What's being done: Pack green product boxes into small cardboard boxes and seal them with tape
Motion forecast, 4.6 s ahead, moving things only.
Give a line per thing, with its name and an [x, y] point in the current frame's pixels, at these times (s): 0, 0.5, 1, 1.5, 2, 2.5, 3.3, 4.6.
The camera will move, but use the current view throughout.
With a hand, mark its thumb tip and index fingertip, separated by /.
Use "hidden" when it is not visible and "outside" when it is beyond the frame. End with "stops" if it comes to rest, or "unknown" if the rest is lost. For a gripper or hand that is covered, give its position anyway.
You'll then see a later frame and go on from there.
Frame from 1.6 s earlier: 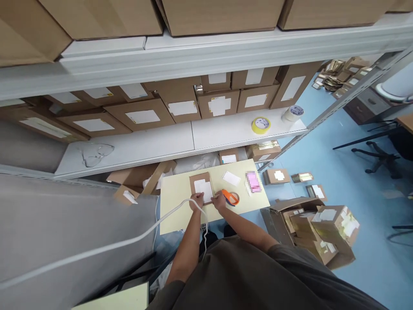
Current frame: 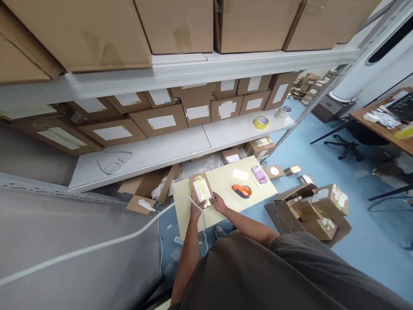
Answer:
small cardboard box with white label: [202, 190] [224, 169] [278, 186] [296, 206] [296, 206] [296, 206] [296, 206] hidden
orange tape dispenser: [242, 191] [242, 191] [242, 191] [242, 191] [242, 191] [242, 191] [241, 189] [239, 170]
right hand: [209, 198]/[208, 193] [240, 178]/[241, 174] [308, 189]/[306, 189] [350, 195]/[346, 195] [307, 165]/[302, 162] [247, 169]/[244, 162] [243, 195]/[241, 190] [241, 179]/[243, 173]

